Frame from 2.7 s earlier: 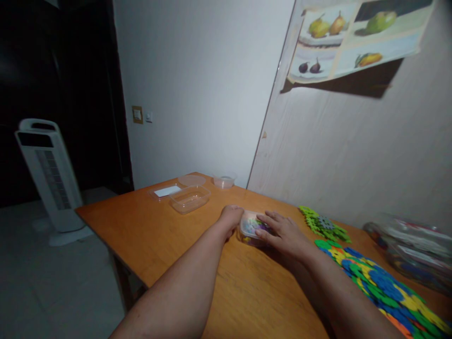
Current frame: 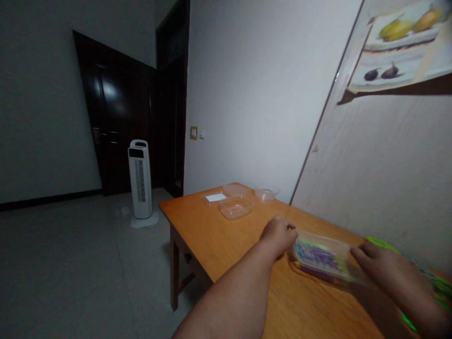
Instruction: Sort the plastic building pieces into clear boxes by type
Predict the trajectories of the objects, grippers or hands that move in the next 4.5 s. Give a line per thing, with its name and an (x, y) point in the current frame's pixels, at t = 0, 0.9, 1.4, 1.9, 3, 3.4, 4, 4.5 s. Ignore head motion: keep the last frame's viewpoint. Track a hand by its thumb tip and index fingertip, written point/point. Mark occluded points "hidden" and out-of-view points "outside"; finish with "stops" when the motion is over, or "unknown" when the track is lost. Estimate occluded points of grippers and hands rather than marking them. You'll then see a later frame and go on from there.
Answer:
clear box of small colorful pieces: (326, 265) (299, 248) (325, 262) stops
plain clear rectangular lid: (326, 252) (276, 241) (248, 236) stops
clear lid with red and white label: (215, 197) (215, 197) (215, 197) (214, 199) (195, 231) (194, 233) (248, 234) (324, 242)
right hand: (352, 249)/(356, 256) (303, 243)/(298, 242) (271, 277)/(266, 275) unknown

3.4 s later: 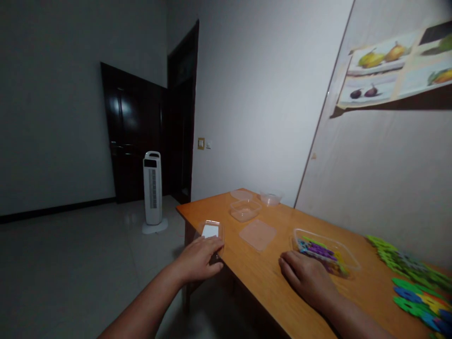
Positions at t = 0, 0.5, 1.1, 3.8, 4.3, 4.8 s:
clear lid with red and white label: (210, 231) (259, 228) (325, 238) (321, 243) (321, 241) (326, 250)
left hand: (216, 263)/(228, 248) (247, 221)/(251, 212) (289, 213)/(292, 217) (298, 233)/(294, 233) (298, 233)/(295, 233) (311, 244)/(305, 243)
right hand: (284, 263)/(284, 269) (301, 244)/(296, 233) (358, 245)/(357, 241) unknown

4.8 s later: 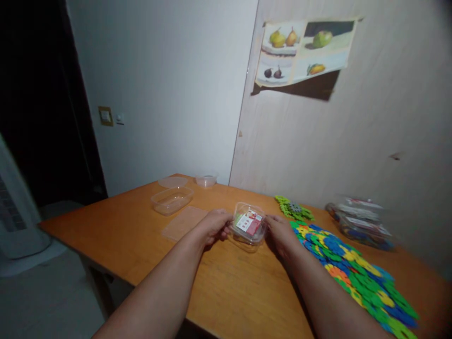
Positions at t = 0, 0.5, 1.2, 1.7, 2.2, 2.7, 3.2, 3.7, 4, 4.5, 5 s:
clear box of small colorful pieces: (247, 234) (256, 239) (256, 240) (258, 238) (257, 237) (259, 247) (255, 246) (255, 245) (255, 245) (255, 246) (252, 247)
clear lid with red and white label: (249, 222) (257, 229) (264, 226) (283, 216) (286, 220) (263, 234) (258, 231) (256, 231) (255, 230) (258, 233) (252, 229)
left hand: (237, 221)/(232, 221) (243, 212)/(237, 221) (234, 211)/(233, 214) (235, 219)/(233, 221) (234, 220)/(229, 221) (233, 220)/(234, 223) (236, 220)/(232, 224) stops
right hand: (262, 218)/(262, 219) (268, 220)/(274, 225) (275, 222)/(274, 226) (286, 216)/(285, 221) (285, 215)/(283, 220) (268, 222)/(271, 229) (264, 220)/(266, 226) (264, 220)/(265, 225) (264, 220)/(265, 225) (265, 219)/(266, 227) (253, 235)/(254, 218)

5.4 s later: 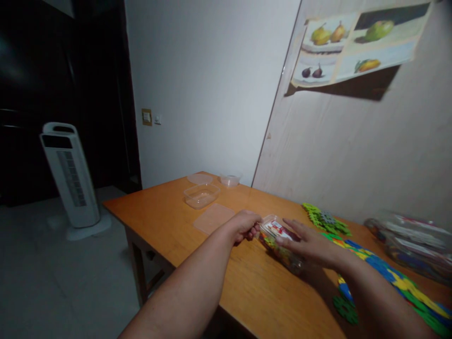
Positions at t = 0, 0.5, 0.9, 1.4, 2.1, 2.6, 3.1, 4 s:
clear box of small colorful pieces: (280, 250) (286, 249) (284, 248) (285, 249) (284, 251) (303, 250) (409, 259) (448, 248)
clear lid with red and white label: (280, 232) (288, 236) (286, 237) (288, 238) (287, 239) (307, 234) (419, 243) outside
left hand: (263, 224)/(260, 225) (263, 221)/(261, 225) (265, 221)/(261, 224) (264, 222)/(260, 224) (266, 222)/(261, 224) (279, 218)/(272, 224) (360, 224)/(359, 230) (406, 227)/(409, 230)
right hand: (282, 239)/(283, 221) (327, 243)/(327, 254) (315, 252)/(316, 261) (312, 257)/(312, 261) (311, 260)/(315, 268) (342, 255)/(343, 265) outside outside

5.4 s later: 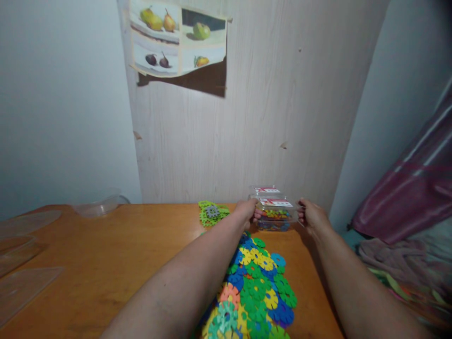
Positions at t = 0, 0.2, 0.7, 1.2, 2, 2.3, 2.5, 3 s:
left hand: (257, 201)/(260, 207) (248, 196)/(251, 204) (201, 212)/(200, 223) (142, 264)/(136, 276) (101, 272)/(101, 279) (101, 272)/(99, 280) (100, 274)/(99, 281) (102, 277)/(101, 282)
right hand: (299, 199)/(299, 204) (311, 194)/(308, 201) (305, 174)/(299, 181) unknown

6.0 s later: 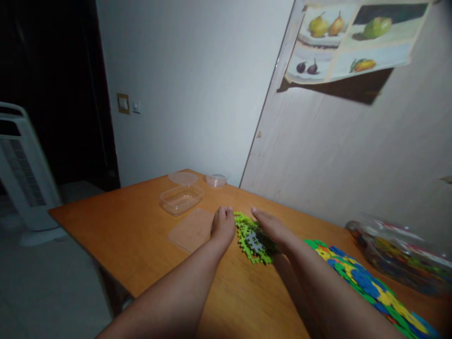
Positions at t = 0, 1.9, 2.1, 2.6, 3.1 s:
empty clear rectangular box: (181, 199) (177, 199) (189, 202) (222, 256) (228, 262)
left hand: (229, 208)/(231, 216) (195, 198)/(191, 201) (193, 197)/(196, 197) (196, 254)/(208, 255) (193, 225)/(200, 220)

